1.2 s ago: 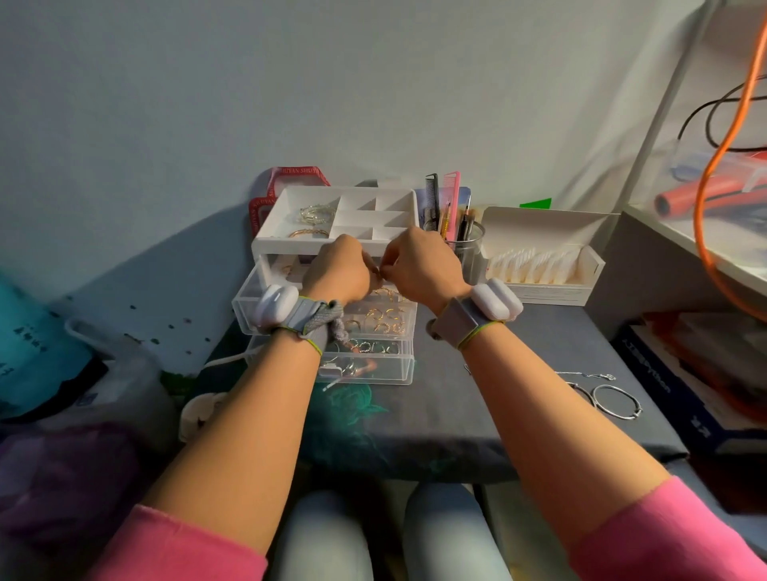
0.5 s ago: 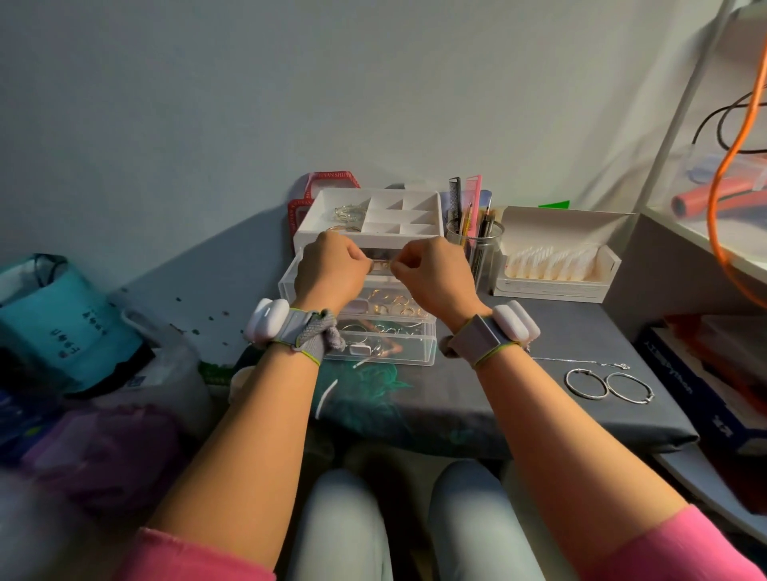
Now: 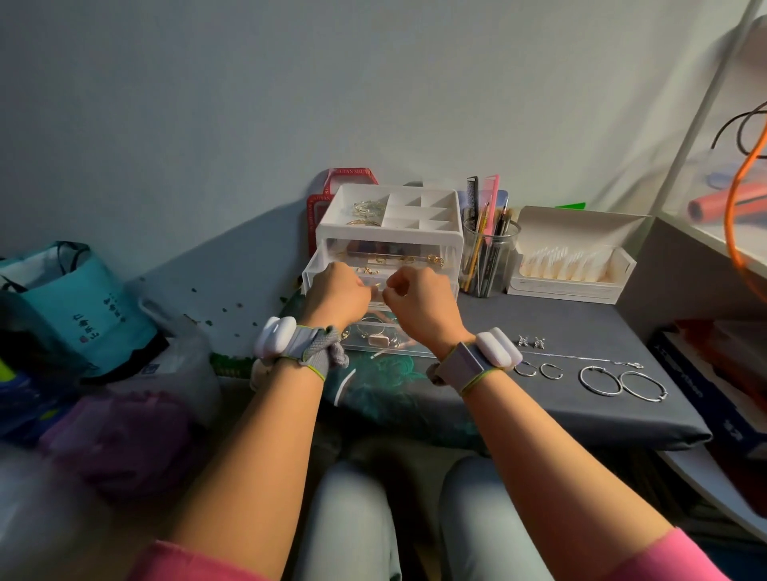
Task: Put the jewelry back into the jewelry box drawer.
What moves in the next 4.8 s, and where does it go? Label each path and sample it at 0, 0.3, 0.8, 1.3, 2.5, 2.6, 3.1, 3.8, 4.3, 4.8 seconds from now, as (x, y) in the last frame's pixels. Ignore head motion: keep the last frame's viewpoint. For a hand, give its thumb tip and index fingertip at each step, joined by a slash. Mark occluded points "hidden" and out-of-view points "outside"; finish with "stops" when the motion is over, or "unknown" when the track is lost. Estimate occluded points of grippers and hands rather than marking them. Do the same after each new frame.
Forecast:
clear plastic drawer with gold jewelry: (379, 284) (381, 283) (385, 269) (388, 259) stops
clear plastic drawer with silver jewelry: (379, 339) (379, 339) (379, 339) (379, 339) (379, 339) (379, 339) (382, 324) (385, 307) (386, 292) (386, 290)
left hand: (365, 289)/(363, 305) (377, 289)/(374, 300) (379, 278)/(379, 286) (381, 263)/(382, 260) (356, 296)/(369, 304) (352, 298)/(362, 310) (360, 329)/(371, 335) (370, 314)/(377, 310) (375, 293)/(375, 287) (375, 292)/(376, 286)
right hand: (391, 288)/(388, 289) (389, 289)/(388, 289) (392, 276)/(392, 274) (392, 259)/(392, 259) (398, 305)/(392, 318) (399, 311)/(391, 321) (387, 340)/(388, 339) (390, 317)/(394, 312) (392, 298)/(395, 296) (392, 298)/(395, 292)

